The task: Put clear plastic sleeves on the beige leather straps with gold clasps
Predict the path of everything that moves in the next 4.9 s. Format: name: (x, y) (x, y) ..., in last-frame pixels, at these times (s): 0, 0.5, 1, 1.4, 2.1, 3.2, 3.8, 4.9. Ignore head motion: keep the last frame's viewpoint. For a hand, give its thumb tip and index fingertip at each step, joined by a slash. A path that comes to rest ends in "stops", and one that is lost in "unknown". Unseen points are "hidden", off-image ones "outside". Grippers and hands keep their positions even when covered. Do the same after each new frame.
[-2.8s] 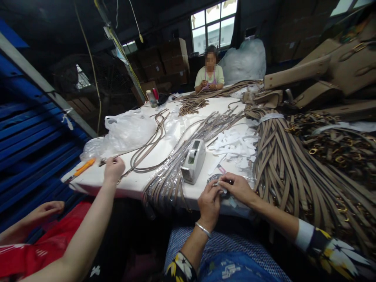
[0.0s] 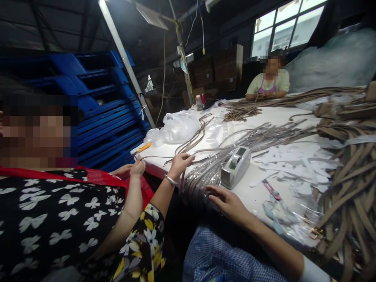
beige strap in clear plastic sleeve: (192, 165) (175, 210) (127, 278) (196, 241) (205, 206) (205, 228) (203, 232) (204, 232)
left hand: (194, 156)/(195, 159) (148, 184)/(145, 175) unknown
right hand: (210, 197)/(206, 188) (203, 239)/(198, 243) (200, 279)/outside (200, 232)/(203, 259) (202, 227)/(209, 249) (206, 226)/(204, 238) (207, 238)/(204, 252) (212, 243)/(213, 245)

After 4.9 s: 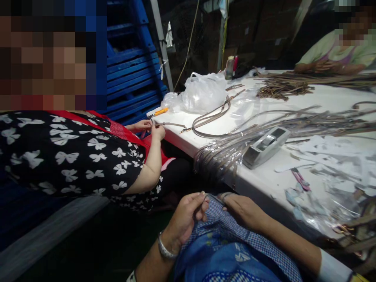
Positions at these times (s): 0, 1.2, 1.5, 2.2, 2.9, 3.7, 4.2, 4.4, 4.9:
beige strap in clear plastic sleeve: (220, 198) (212, 193) (213, 198) (238, 157) (209, 186) (235, 158) (220, 184) (217, 188) (224, 195)
left hand: (204, 190)/(209, 201) (199, 187)/(204, 199) (207, 202)/(208, 188) (216, 195)/(222, 190) (194, 178)/(198, 190) (220, 192)/(228, 195) (207, 187)/(213, 202) (206, 188)/(206, 186) (213, 190)/(220, 184)
right hand: (224, 208)/(223, 210) (216, 203)/(215, 203) (217, 197)/(217, 208) (247, 154)/(236, 141) (216, 193)/(219, 199) (236, 165)/(227, 151) (224, 195)/(221, 192) (224, 194)/(230, 201) (236, 202)/(222, 204)

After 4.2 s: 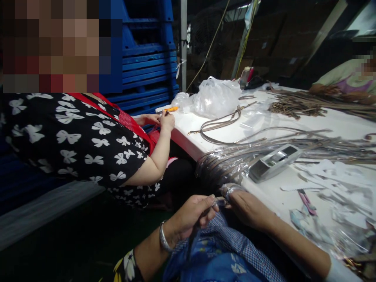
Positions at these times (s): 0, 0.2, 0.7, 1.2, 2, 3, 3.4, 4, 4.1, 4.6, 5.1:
beige strap in clear plastic sleeve: (226, 193) (221, 197) (230, 205) (252, 185) (258, 195) (261, 198) (274, 203) (278, 196) (280, 196) (263, 177) (265, 183)
left hand: (213, 194)/(218, 211) (211, 195)/(210, 192) (217, 198)/(225, 193) (240, 199)/(246, 204) (255, 215)/(257, 217) (251, 210)/(260, 200) (261, 212)/(268, 205) (273, 206)/(273, 200) (274, 206)/(273, 200) (265, 189)/(260, 187) (264, 192)/(262, 189)
right hand: (227, 205)/(224, 202) (227, 204)/(232, 213) (245, 215)/(228, 215) (257, 190)/(245, 178) (261, 195)/(252, 185) (271, 202)/(256, 188) (282, 206)/(267, 194) (292, 202)/(284, 205) (295, 201)/(285, 204) (311, 186)/(302, 183) (326, 185)/(322, 187)

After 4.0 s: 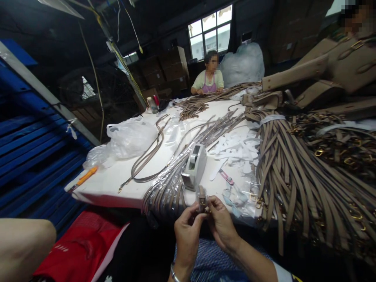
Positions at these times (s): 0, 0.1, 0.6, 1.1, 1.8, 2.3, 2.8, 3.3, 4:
beige strap in clear plastic sleeve: (201, 201) (202, 199) (188, 190) (192, 193) (199, 190) (218, 193) (222, 190) (218, 191) (222, 192)
white paper strip: hidden hidden hidden (220, 155) (219, 191) (230, 218) (230, 219) (222, 200) (233, 219)
left hand: (204, 213)/(202, 206) (204, 211)/(202, 206) (193, 201)/(191, 200) (195, 203)/(193, 202) (205, 197)/(202, 196) (217, 200)/(218, 195) (220, 198)/(221, 194) stops
right hand: (207, 201)/(207, 205) (208, 198)/(207, 204) (217, 168)/(215, 167) (227, 156)/(227, 158) (226, 192)/(225, 197) (219, 204)/(213, 197) (221, 202)/(217, 196) (220, 204)/(221, 198) (228, 209)/(225, 197)

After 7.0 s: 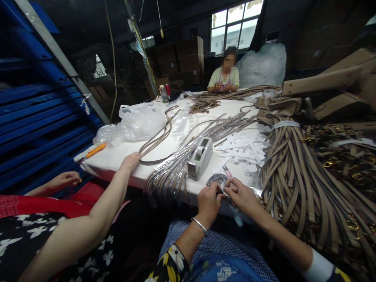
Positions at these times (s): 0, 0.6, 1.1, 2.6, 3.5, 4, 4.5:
beige strap in clear plastic sleeve: (218, 184) (217, 184) (217, 183) (216, 182) (240, 176) hidden hidden
white paper strip: (223, 187) (223, 187) (224, 188) (220, 182) (246, 182) hidden hidden
left hand: (221, 195)/(220, 190) (220, 195)/(220, 188) (223, 194)/(225, 188) (222, 188)/(222, 185) (246, 182)/(238, 181) (235, 189)/(233, 183) (171, 170)/(170, 170)
right hand: (225, 188)/(226, 189) (226, 188)/(224, 185) (225, 186)/(225, 186) (221, 176)/(220, 180) (244, 193)/(245, 176) outside (216, 195)/(211, 196)

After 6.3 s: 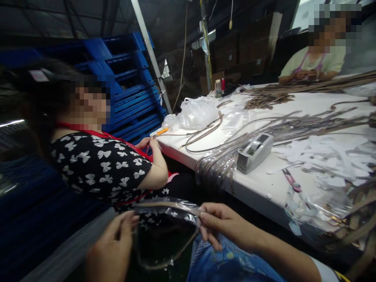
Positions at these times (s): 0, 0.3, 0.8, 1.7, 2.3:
beige strap in clear plastic sleeve: (167, 207) (204, 207) (216, 206) (217, 192) (208, 200)
left hand: (134, 217)/(134, 212) (198, 206)/(206, 194) (207, 198)/(215, 192) (207, 198)/(215, 210) (196, 190)/(200, 202)
right hand: (202, 213)/(202, 227) (207, 206)/(207, 222) (216, 205)/(215, 217) (225, 195)/(219, 192) (219, 212)/(224, 216)

